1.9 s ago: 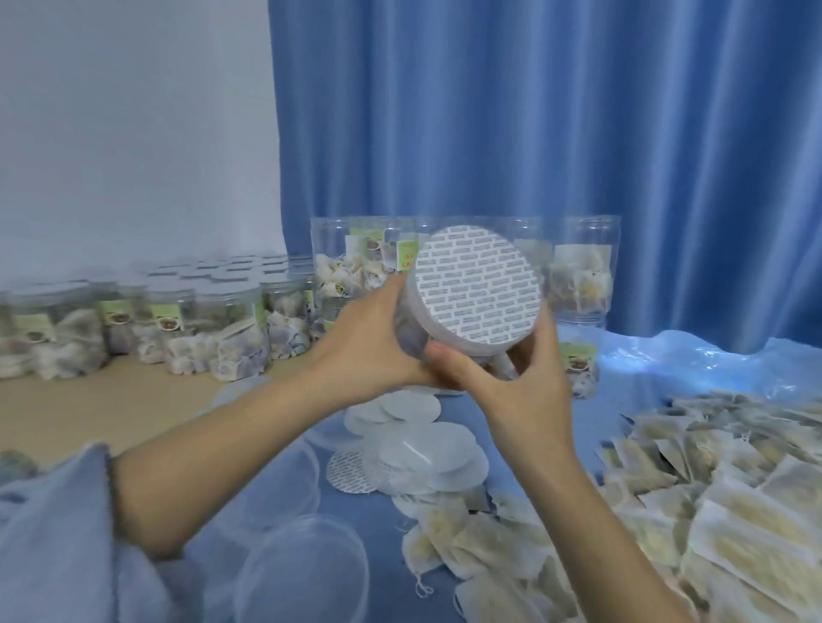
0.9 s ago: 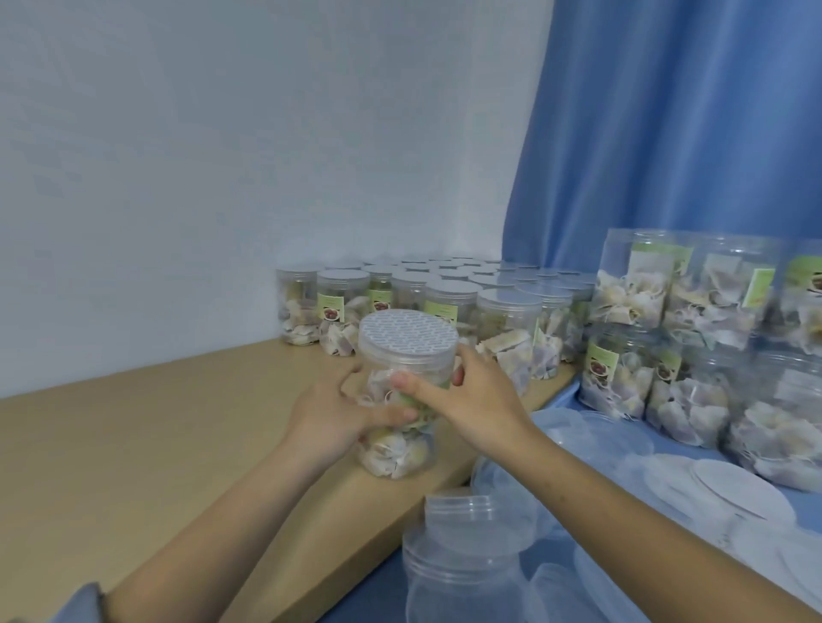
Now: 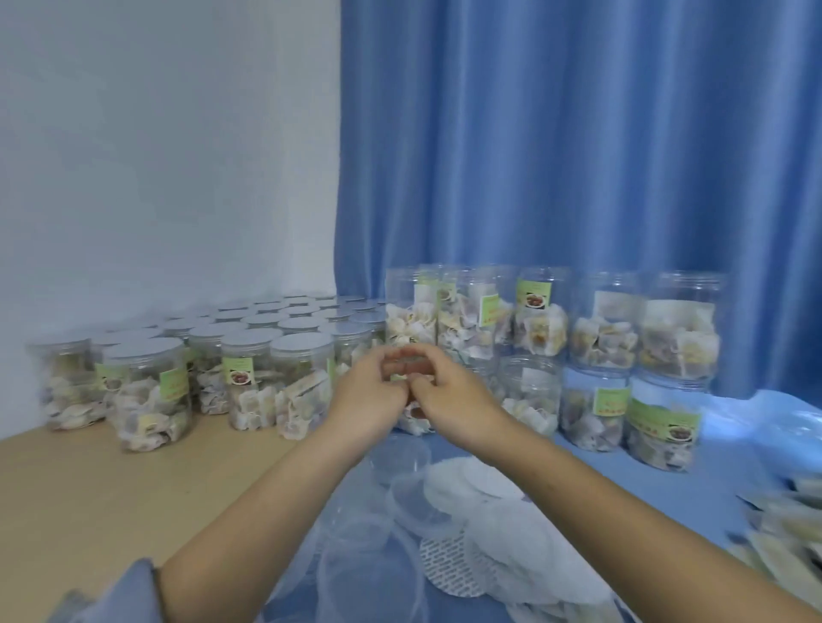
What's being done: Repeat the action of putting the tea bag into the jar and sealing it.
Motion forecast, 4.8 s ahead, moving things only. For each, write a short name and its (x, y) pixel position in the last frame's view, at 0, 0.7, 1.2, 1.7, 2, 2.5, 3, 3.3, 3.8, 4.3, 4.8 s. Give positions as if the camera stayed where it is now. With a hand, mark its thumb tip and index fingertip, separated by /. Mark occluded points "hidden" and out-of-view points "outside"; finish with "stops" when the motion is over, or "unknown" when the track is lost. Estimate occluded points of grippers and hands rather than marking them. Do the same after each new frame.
clear jar of tea bags: (528, 396) (537, 407) (586, 446) (689, 516) (682, 511) stops
white tea bag: hidden hidden hidden hidden hidden (688, 403) (635, 471) stops
round printed seal liner: hidden hidden hidden hidden hidden hidden hidden hidden hidden (545, 550) (551, 511)
clear plastic lid: hidden hidden hidden hidden hidden hidden hidden hidden hidden (511, 512) (523, 491)
left hand: (403, 388)/(416, 356) (536, 408)/(515, 392) (562, 444)/(542, 399) (620, 489)/(573, 458) (626, 538)/(607, 504) (587, 519)/(580, 493) (563, 518)/(558, 492) (537, 537)/(530, 506) (532, 542)/(531, 531) (449, 530)/(471, 522) (472, 487)/(482, 493)
right hand: (413, 375)/(394, 348) (546, 403)/(548, 361) (596, 423)/(599, 410) (676, 517)/(668, 493) (640, 618)/(618, 568) (693, 408)/(709, 386) (571, 528)/(561, 503) (547, 568)/(546, 539) (551, 589)/(547, 546) (559, 543)/(578, 577) (582, 491)/(571, 509)

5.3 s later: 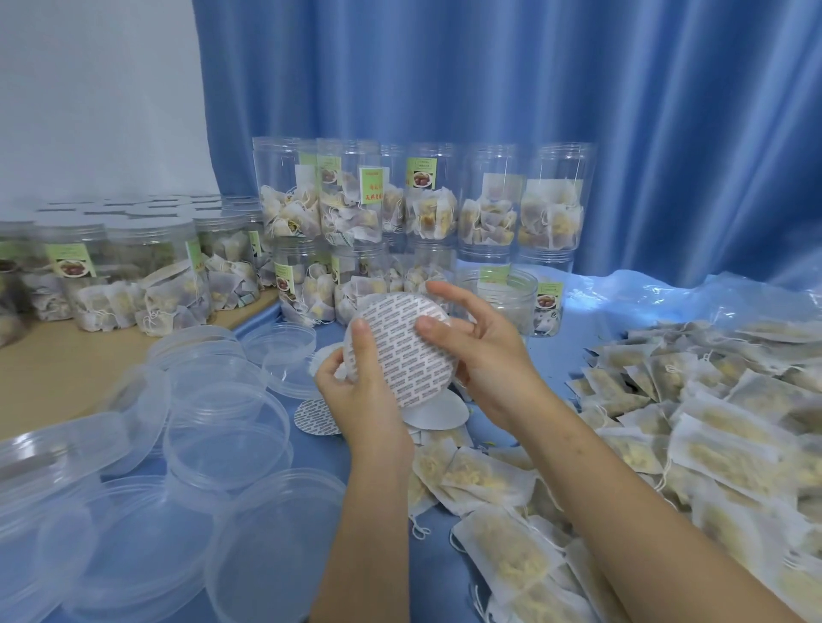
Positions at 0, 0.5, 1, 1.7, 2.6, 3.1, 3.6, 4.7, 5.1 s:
clear jar of tea bags: (503, 301) (503, 301) (500, 339) (499, 308) (498, 328) (489, 325) (494, 332) (305, 266) (14, 295)
round printed seal liner: (402, 348) (451, 300) (556, 285) (555, 311) (560, 333) (555, 326) (546, 311) (304, 188) outside
clear plastic lid: (398, 347) (448, 300) (555, 285) (552, 311) (552, 332) (550, 326) (542, 312) (305, 197) outside
left hand: (358, 317)/(356, 331) (450, 284)/(471, 268) (500, 321)/(445, 284) (511, 353)/(466, 284) (518, 369)/(491, 292) (509, 365)/(483, 292) (511, 367)/(476, 302) (292, 327)/(256, 223) outside
right hand: (416, 328)/(420, 286) (429, 336)/(452, 235) (624, 215)/(582, 257) (565, 290)/(572, 260) (556, 283)/(564, 306) (539, 315)/(549, 274) (522, 337)/(546, 270) (245, 282)/(311, 212) outside

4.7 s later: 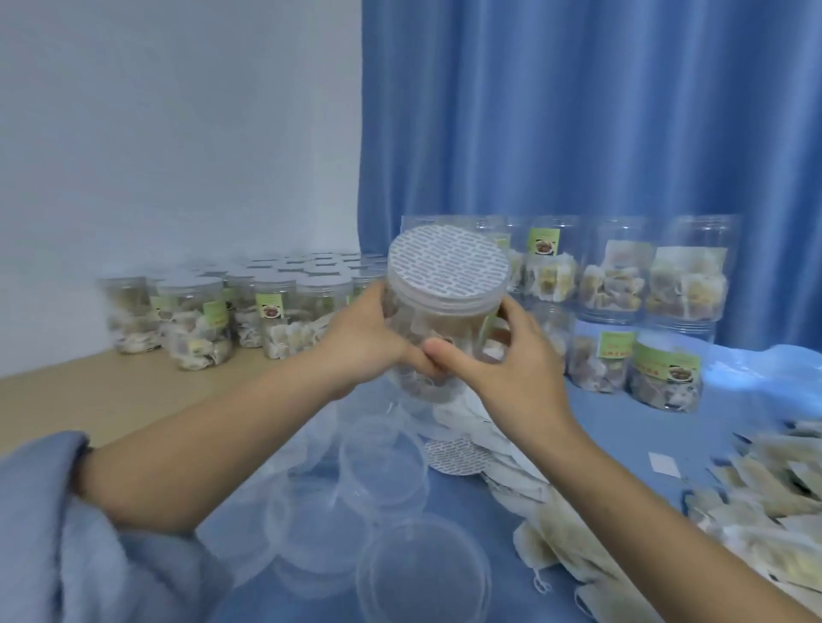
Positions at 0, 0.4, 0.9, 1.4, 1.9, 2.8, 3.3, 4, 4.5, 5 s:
clear jar of tea bags: (443, 324) (245, 330) (244, 339) (245, 329) stops
clear jar of tea bags: (480, 260) (480, 260) (480, 260) (480, 260) (494, 244) (559, 275) (647, 423) (649, 414) stops
white tea bag: hidden hidden hidden hidden hidden hidden hidden (636, 537) (676, 326) (620, 377)
round printed seal liner: (448, 261) (239, 265) (239, 294) (237, 285) stops
clear plastic lid: (448, 267) (240, 270) (239, 298) (237, 289) stops
left hand: (450, 379)/(421, 293) (218, 366)/(204, 313) (207, 387)/(174, 337) (351, 328)/(354, 299) (536, 254)/(493, 205) (558, 272)/(553, 235) (646, 408)/(630, 360) (604, 421)/(577, 394) (571, 409)/(564, 391) (510, 418)/(481, 400)
right hand: (423, 342)/(468, 289) (186, 334)/(245, 293) (223, 374)/(239, 347) (355, 323)/(344, 300) (526, 268)/(514, 228) (573, 261)/(573, 221) (660, 397)/(658, 353) (640, 549)/(620, 529) (673, 313)/(682, 308) (527, 433)/(516, 423)

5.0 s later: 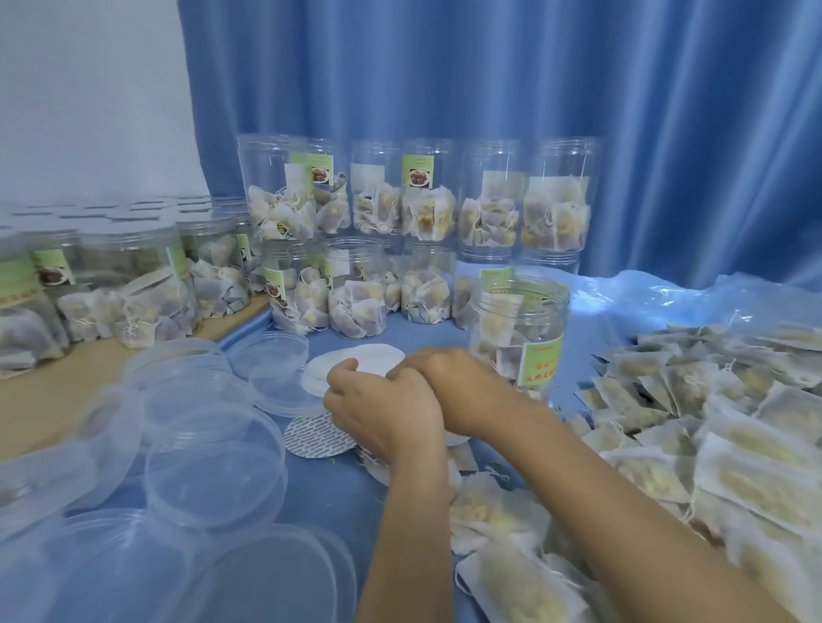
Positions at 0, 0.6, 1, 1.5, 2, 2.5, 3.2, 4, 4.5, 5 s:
clear jar of tea bags: (520, 337) (520, 337) (520, 337) (520, 337) (520, 337) (520, 337) (520, 337) (520, 337) (528, 362) (492, 299)
round printed seal liner: hidden hidden (395, 324) (412, 298) (380, 386) (365, 439) (485, 287) (455, 293) (588, 289) (557, 299)
clear plastic lid: (254, 584) (254, 584) (254, 584) (254, 584) (291, 555) (337, 486) (399, 293) (448, 295) (582, 290) (546, 300)
left hand: (384, 379)/(351, 362) (371, 386)/(364, 389) (386, 337)/(352, 338) (409, 316)/(384, 318) (362, 572)/(306, 507) (384, 551)/(357, 458) (371, 257)/(393, 284) (443, 244)/(434, 245) (560, 340)/(463, 256) (511, 359)/(465, 259)
right hand: (405, 392)/(395, 382) (385, 393)/(388, 402) (432, 321)/(414, 331) (428, 303)/(427, 317) (395, 389)/(398, 310) (379, 433)/(369, 364) (498, 286)/(491, 265) (458, 308)/(487, 238) (593, 260)/(600, 244) (534, 319)/(558, 230)

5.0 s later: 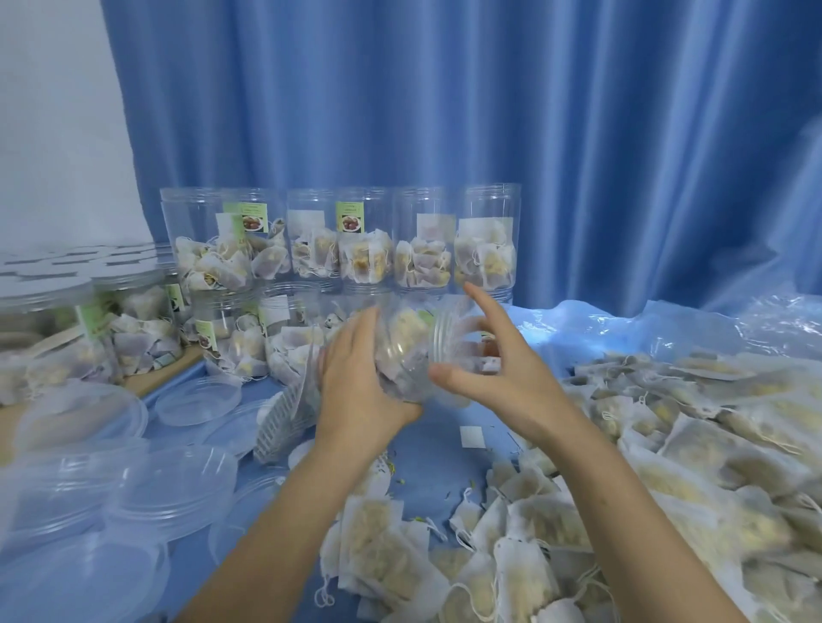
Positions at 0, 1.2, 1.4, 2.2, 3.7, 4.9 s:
clear jar of tea bags: (398, 349) (340, 383) (356, 378) outside outside outside
clear jar of tea bags: (293, 334) (293, 334) (293, 334) hidden (263, 337) (426, 412)
round printed seal liner: (460, 347) (422, 384) (417, 376) outside outside outside
clear plastic lid: (455, 347) (416, 383) (412, 376) outside outside outside
left hand: (428, 407)/(379, 308) (387, 429)/(372, 330) (398, 431)/(359, 324) outside (239, 313)/(228, 305) (453, 377)/(388, 317)
right hand: (426, 373)/(456, 280) (394, 335)/(415, 327) (380, 342)/(415, 311) outside (249, 306)/(258, 276) (460, 378)/(446, 343)

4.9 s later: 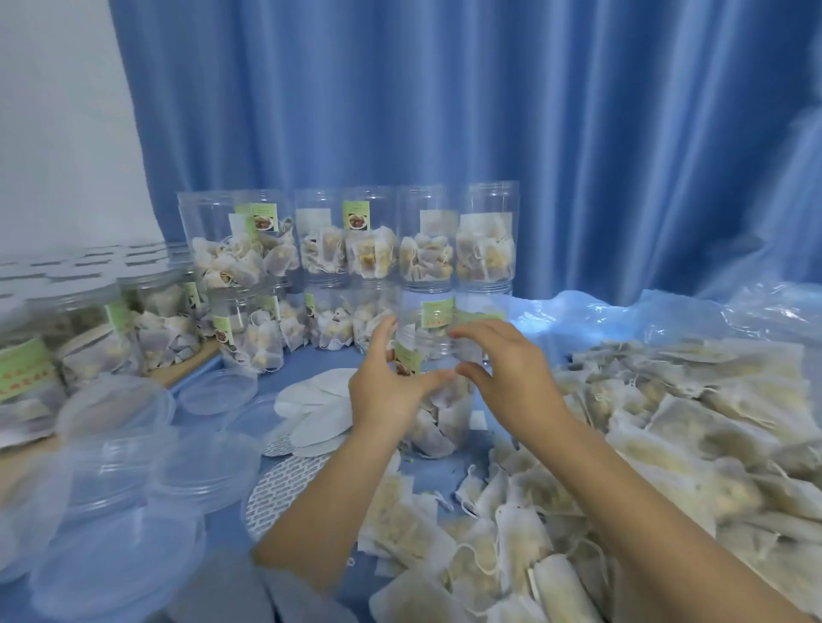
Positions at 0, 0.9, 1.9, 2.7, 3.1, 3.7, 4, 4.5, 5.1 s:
clear jar of tea bags: (433, 396) (420, 380) (420, 380) (420, 380) (420, 380) (420, 380) (420, 380) (422, 390) (360, 361)
round printed seal liner: hidden hidden (320, 432) (325, 361) (319, 342) (322, 320) (425, 311) (441, 336) (448, 346)
clear plastic lid: hidden hidden hidden (307, 354) (316, 343) (320, 320) (424, 315) (440, 340) (442, 346)
left hand: (457, 364)/(396, 310) (390, 381)/(381, 373) (255, 433)/(246, 425) (309, 347)/(302, 315) (360, 361)/(351, 323) (300, 321)/(315, 317) (370, 348)/(384, 348) (386, 385)/(383, 384) (336, 374)/(330, 372)
right hand: (463, 365)/(450, 333) (453, 406)/(444, 390) (313, 421)/(343, 433) (323, 341)/(302, 348) (333, 315)/(318, 326) (286, 347)/(331, 277) (397, 328)/(408, 290) (413, 376)/(409, 309) (439, 364)/(449, 285)

